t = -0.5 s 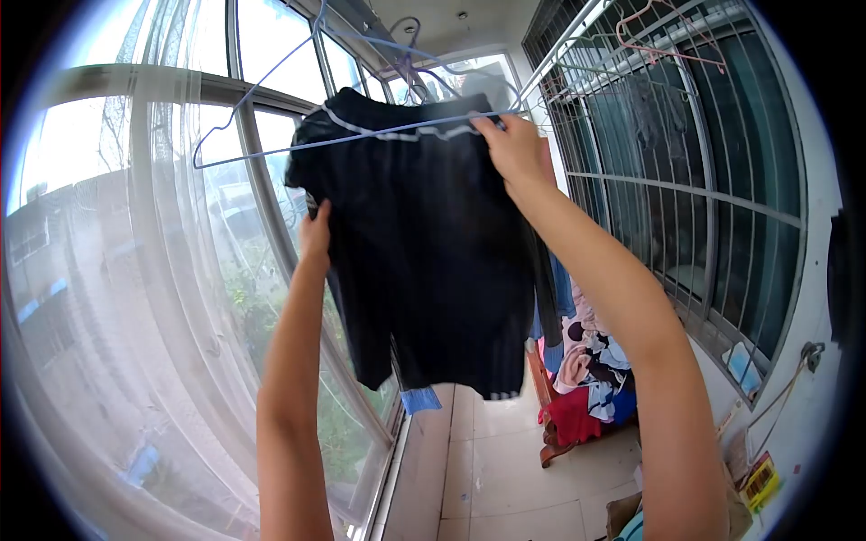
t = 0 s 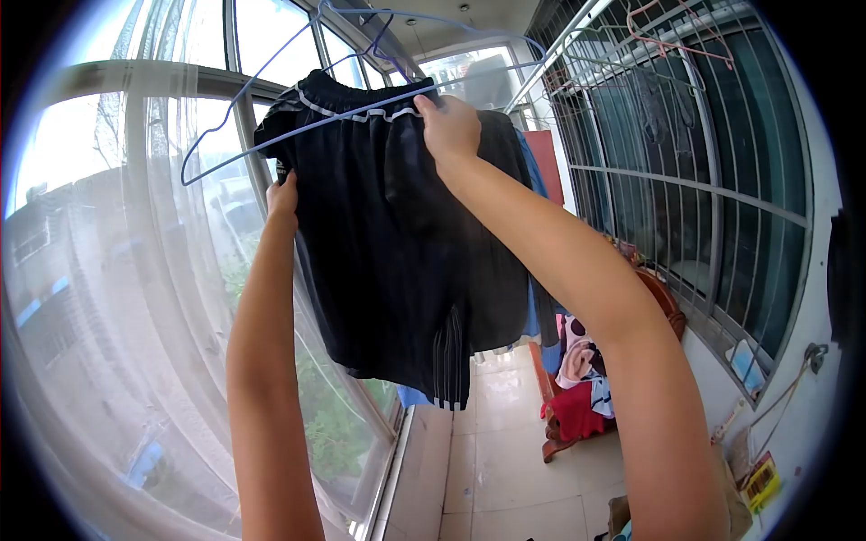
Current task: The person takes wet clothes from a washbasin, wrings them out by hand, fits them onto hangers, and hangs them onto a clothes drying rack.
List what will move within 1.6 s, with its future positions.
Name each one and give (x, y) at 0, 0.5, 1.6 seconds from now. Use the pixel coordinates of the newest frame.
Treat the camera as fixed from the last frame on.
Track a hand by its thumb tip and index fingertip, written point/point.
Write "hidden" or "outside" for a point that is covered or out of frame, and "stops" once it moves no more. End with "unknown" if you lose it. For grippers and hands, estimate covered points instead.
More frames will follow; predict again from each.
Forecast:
black shorts with white stripes on a hanger: (376, 237) (356, 223) (470, 297)
left hand: (292, 167)/(293, 175) (276, 159)/(274, 166) (386, 341)/(384, 329)
right hand: (418, 101)/(431, 107) (399, 107)/(416, 108) (592, 300)/(596, 282)

